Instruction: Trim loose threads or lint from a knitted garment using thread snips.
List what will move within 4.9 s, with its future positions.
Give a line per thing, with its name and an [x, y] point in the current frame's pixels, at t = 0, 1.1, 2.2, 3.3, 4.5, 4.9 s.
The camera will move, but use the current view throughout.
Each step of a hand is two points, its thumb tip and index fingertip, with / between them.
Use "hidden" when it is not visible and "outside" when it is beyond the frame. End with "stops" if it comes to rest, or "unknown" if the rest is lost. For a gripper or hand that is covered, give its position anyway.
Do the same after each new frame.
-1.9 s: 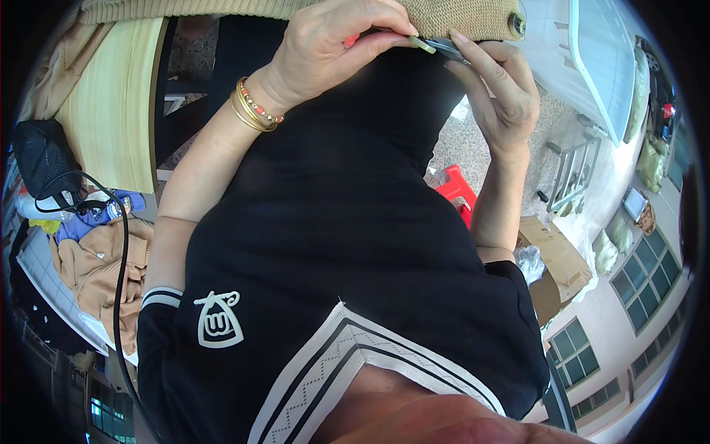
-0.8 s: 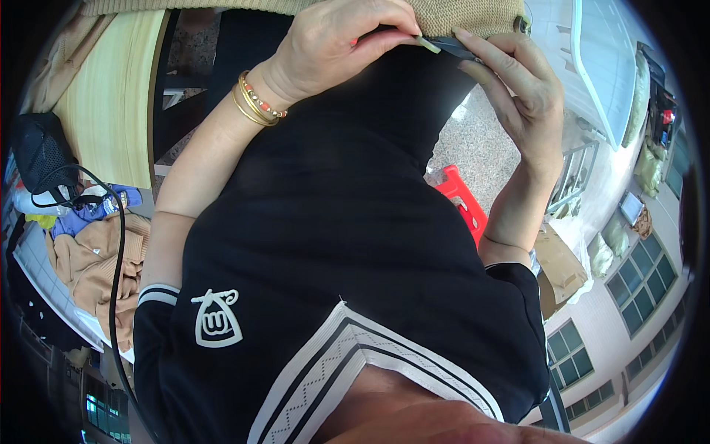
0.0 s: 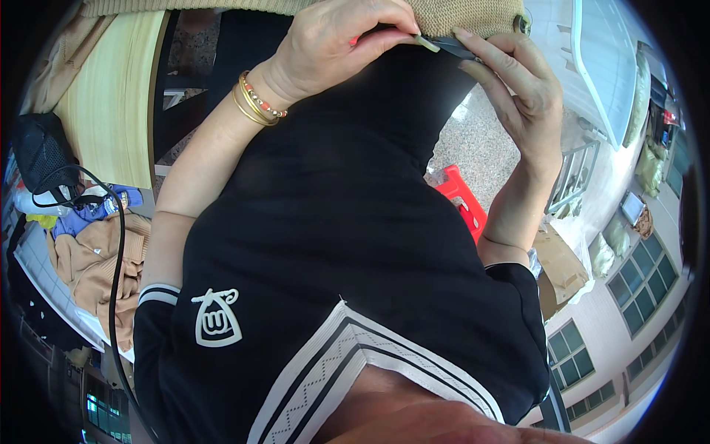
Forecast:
tan knitted cardigan: [283, 6] outside outside outside outside outside
metal thread snips: [457, 49] [541, 63] [500, 65] [533, 60] [494, 29] [489, 17]
left hand: [404, 34]/[401, 25] [358, 30]/[368, 13] [484, 24]/[483, 16] [480, 31]/[499, 13] outside outside
right hand: [464, 69]/[458, 34] [523, 69]/[547, 48] [481, 74]/[507, 50] [514, 67]/[538, 48] [484, 46]/[498, 15] [495, 38]/[494, 7]

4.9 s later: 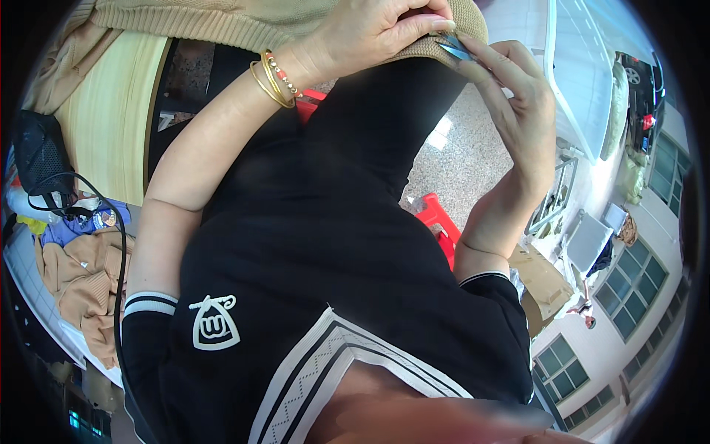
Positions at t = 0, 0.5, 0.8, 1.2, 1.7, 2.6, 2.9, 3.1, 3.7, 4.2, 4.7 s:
tan knitted cardigan: [261, 17] [257, 23] [263, 19] [256, 7] [220, 12] [276, 25] [265, 25] [270, 22] [252, 22] [286, 34] [285, 38]
metal thread snips: [458, 50] [451, 43] [489, 56] [522, 73] [465, 73] [467, 84] [463, 82] [464, 83] [465, 82] [462, 85] [448, 98]
left hand: [444, 23]/[439, 19] [445, 19]/[440, 15] [435, 46]/[441, 24] [336, 52]/[359, 33] [307, 48]/[324, 27] [419, 49]/[415, 43] [397, 55]/[404, 39] [410, 53]/[428, 37] [380, 24]/[372, 30] [418, 82]/[416, 76] [410, 76]/[405, 75]
right hand: [464, 69]/[463, 40] [467, 58]/[453, 32] [487, 72]/[486, 44] [520, 94]/[526, 69] [452, 87]/[464, 57] [452, 98]/[467, 69] [450, 97]/[465, 68] [449, 98]/[463, 69] [451, 99]/[464, 70] [449, 99]/[463, 70] [441, 116]/[453, 86]

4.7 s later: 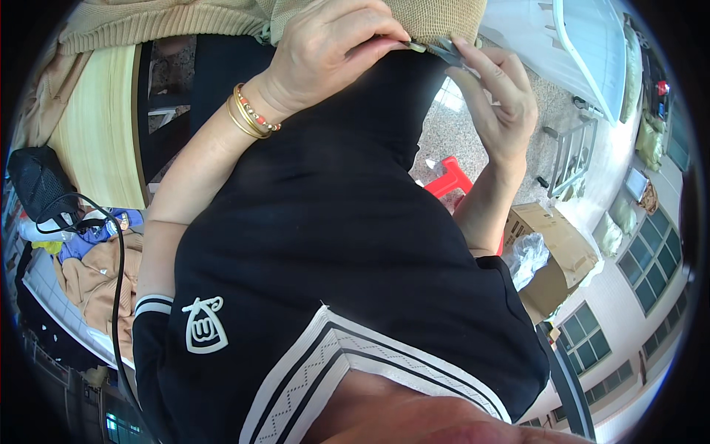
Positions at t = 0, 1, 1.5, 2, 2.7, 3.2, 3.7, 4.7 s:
tan knitted cardigan: [250, 16] [244, 17] outside outside [229, 6] [230, 8] [218, 13] outside
metal thread snips: [450, 54] [437, 48] [512, 50] [470, 46] [433, 70] [429, 68] [424, 66] [461, 48]
left hand: [403, 34]/[395, 33] [398, 31]/[393, 29] outside outside [379, 44]/[382, 38] [375, 46]/[376, 38] [380, 49]/[380, 39] [373, 1]/outside
right hand: [445, 75]/[454, 40] [441, 64]/[445, 38] [494, 58]/[517, 34] [454, 61]/[471, 34] [419, 88]/[440, 54] [419, 86]/[436, 55] [413, 81]/[432, 53] [454, 65]/[470, 40]

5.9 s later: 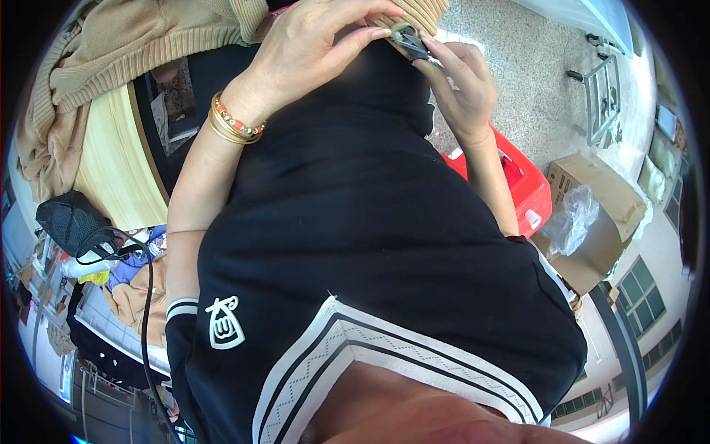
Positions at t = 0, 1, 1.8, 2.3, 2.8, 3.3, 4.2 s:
metal thread snips: [415, 46] [447, 33] [441, 64] [431, 58] [424, 58] [422, 58] [412, 55]
left hand: [390, 28]/[406, 10] [391, 34]/[401, 25] [380, 38]/[388, 27] [364, 45]/[369, 36] [360, 46]/[366, 39] [365, 46]/[371, 36] [355, 46]/[361, 38]
right hand: [414, 63]/[422, 36] [435, 49]/[449, 22] [435, 84]/[450, 52] [427, 76]/[439, 49] [425, 78]/[433, 48] [429, 76]/[430, 47] [425, 73]/[419, 41]

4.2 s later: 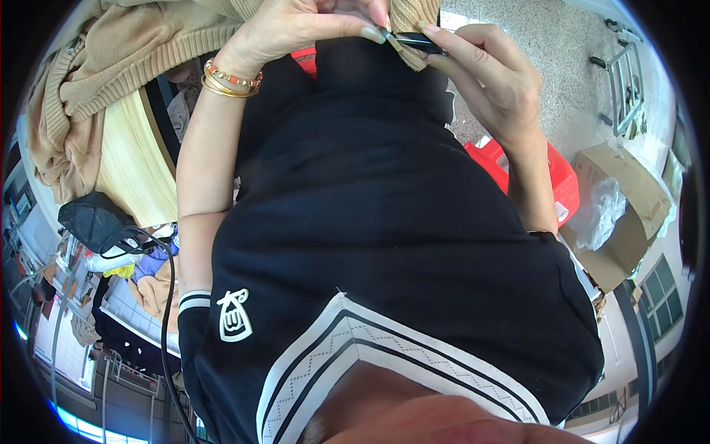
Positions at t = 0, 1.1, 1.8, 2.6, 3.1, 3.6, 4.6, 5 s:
tan knitted cardigan: [189, 24] [188, 27] [185, 30] [187, 33] [191, 30] [188, 34] [186, 26] outside
metal thread snips: [420, 42] [428, 47] [425, 45] [427, 42] [425, 42] [428, 44] [458, 33] outside
left hand: [360, 36]/[364, 28] [360, 36]/[364, 25] [368, 33]/[373, 22] [371, 34]/[379, 25] [375, 29]/[383, 19] [369, 34]/[376, 25] [399, 13]/outside outside
right hand: [437, 60]/[426, 28] [443, 69]/[433, 38] [434, 67]/[430, 35] [434, 67]/[435, 33] [429, 62]/[429, 29] [431, 66]/[432, 31] [439, 60]/[458, 16] outside

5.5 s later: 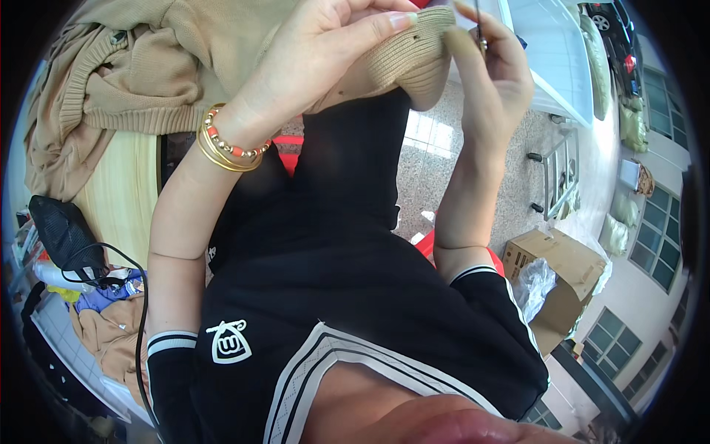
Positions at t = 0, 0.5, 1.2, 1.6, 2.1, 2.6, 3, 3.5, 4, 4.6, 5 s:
tan knitted cardigan: [227, 61] [228, 58] [201, 92] [220, 95] [218, 86] [221, 92] [212, 95] [230, 88] [222, 87] [220, 89] [218, 95]
metal thread snips: [480, 36] [418, 48] [449, 72] [423, 120] [427, 95] [400, 101] [416, 87] [558, 79] [448, 43] [397, 62] [394, 61]
left hand: [405, 35]/[430, 23] [391, 27]/[410, 16] [342, 83]/[342, 55] [357, 107]/[354, 98] [374, 64]/[353, 89] [379, 64]/[357, 89] [384, 61]/[367, 79] [368, 79]/[370, 54] [329, 66]/[339, 58] [329, 70]/[340, 57] [326, 71]/[340, 59]
right hand: [456, 33]/[464, 3] [413, 73]/[421, 35] [429, 85]/[449, 55] [390, 130]/[413, 82] [391, 111]/[408, 75] [393, 123]/[401, 85] [406, 101]/[415, 72] [529, 76]/[523, 65] [429, 61]/[442, 25] [398, 81]/[393, 46] [395, 78]/[387, 46]

